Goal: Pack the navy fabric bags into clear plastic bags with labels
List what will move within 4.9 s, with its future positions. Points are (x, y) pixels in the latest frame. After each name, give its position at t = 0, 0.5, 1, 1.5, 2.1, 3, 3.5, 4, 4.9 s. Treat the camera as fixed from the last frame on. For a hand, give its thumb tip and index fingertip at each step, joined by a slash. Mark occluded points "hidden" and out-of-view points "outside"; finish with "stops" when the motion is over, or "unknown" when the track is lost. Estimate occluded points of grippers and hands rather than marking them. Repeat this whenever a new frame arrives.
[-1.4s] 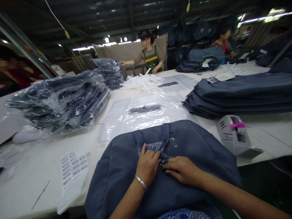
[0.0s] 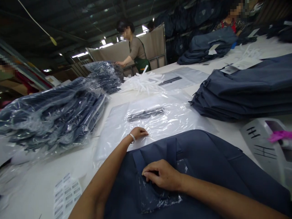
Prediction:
navy fabric bag: (182, 186) (176, 183) (176, 183) (176, 183) (176, 183) (176, 183) (176, 183) (176, 183) (177, 190)
clear plastic bag: (148, 120) (147, 120) (148, 120) (148, 118) (148, 121) (149, 131) (151, 139) (164, 170) (171, 183)
left hand: (149, 134)/(146, 135) (144, 122)/(145, 126) (143, 117)/(144, 122) (131, 130)/(137, 122) (107, 155)/(110, 151) unknown
right hand: (145, 175)/(142, 179) (151, 130)/(149, 117) (149, 126)/(145, 116) (163, 119)/(161, 118) (204, 124)/(195, 124) (218, 135)/(212, 134) (242, 149)/(233, 144) unknown

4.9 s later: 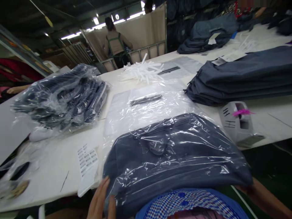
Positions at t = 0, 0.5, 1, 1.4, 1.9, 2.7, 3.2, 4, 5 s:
navy fabric bag: (169, 161) (162, 159) (157, 153) (155, 154) (147, 140) (133, 116) (141, 127) (147, 127) (151, 127)
clear plastic bag: (164, 149) (162, 153) (158, 149) (157, 150) (150, 137) (138, 118) (145, 125) (150, 133) hidden
right hand: (237, 173)/(224, 163) (203, 192)/(191, 184) (183, 180)/(171, 177) (182, 173)/(167, 169) (167, 183)/(157, 161) (164, 116)/(163, 119) (176, 120)/(173, 119) (172, 168)/(167, 170) (133, 150)/(135, 149)

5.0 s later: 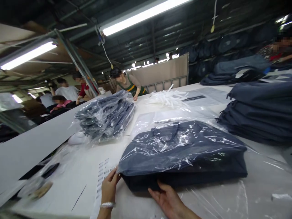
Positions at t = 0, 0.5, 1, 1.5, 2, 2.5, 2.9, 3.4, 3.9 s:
navy fabric bag: (180, 155) (179, 147) (179, 149) (188, 151) (203, 154) (203, 154) (193, 152) (189, 153) (182, 144)
clear plastic bag: hidden hidden (178, 161) (184, 163) (183, 162) (184, 163) (185, 164) (184, 166) (181, 159)
right hand: (157, 181)/(158, 180) (158, 166)/(161, 164) (208, 207)/(201, 186) (277, 211)/(260, 205) outside (267, 175)/(269, 155) (281, 167)/(257, 155) (273, 180)/(255, 170) (212, 145)/(209, 134)

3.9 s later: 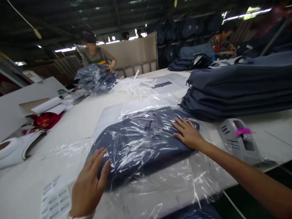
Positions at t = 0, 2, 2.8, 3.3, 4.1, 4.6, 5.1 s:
navy fabric bag: (144, 143) (154, 165) stops
clear plastic bag: (147, 155) (139, 155) (139, 155) (139, 155) (139, 155) (149, 154) (149, 158)
white foam strip: hidden hidden hidden hidden (133, 204) outside outside

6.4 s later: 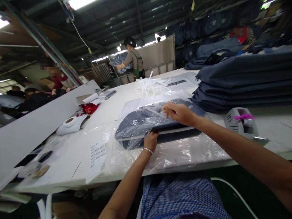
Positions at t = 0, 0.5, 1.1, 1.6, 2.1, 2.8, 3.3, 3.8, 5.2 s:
navy fabric bag: (159, 123) (159, 123) (159, 123) (154, 126) (161, 120) (156, 120) (155, 119) (156, 115) (156, 115)
clear plastic bag: (160, 131) (159, 130) (160, 133) (156, 135) (161, 129) (158, 129) (156, 129) (156, 128) (157, 121)
white foam strip: (160, 133) (149, 135) (142, 137) hidden hidden hidden hidden hidden hidden
left hand: (159, 135)/(159, 132) (152, 134)/(154, 133) (156, 159)/(161, 155) (158, 132)/(157, 124) (155, 134)/(155, 126) (138, 138)/(144, 132) (145, 145)/(147, 137) (145, 145)/(147, 137) (141, 138)/(145, 138)
right hand: (164, 111)/(164, 113) (166, 124)/(164, 126) (170, 148)/(168, 150) (169, 151)/(168, 147) (179, 121)/(180, 114) (180, 122)/(176, 116) (185, 137)/(175, 131) (185, 161)/(179, 159) (168, 126)/(170, 127)

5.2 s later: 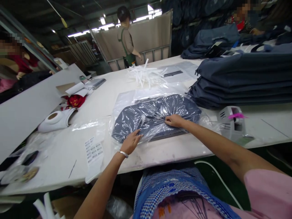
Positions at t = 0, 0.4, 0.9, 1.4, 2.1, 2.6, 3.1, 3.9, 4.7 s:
clear plastic bag: (156, 120) (158, 120) (161, 118) (160, 118) (160, 119) (160, 118) (161, 118) (153, 120) (149, 121)
left hand: (141, 136)/(143, 136) (132, 147)/(134, 145) (123, 126)/(119, 130) (136, 140)/(132, 137) (127, 134)/(127, 136) (130, 128)/(127, 132) (130, 127)/(126, 130) (155, 132)/(154, 126) (153, 132)/(151, 125)
right hand: (166, 122)/(167, 123) (165, 122)/(168, 123) (165, 121)/(168, 123) (165, 122)/(169, 124) (165, 122)/(169, 125) (165, 120)/(170, 124) (165, 121)/(170, 124) (164, 121)/(168, 123) (194, 120)/(194, 121)

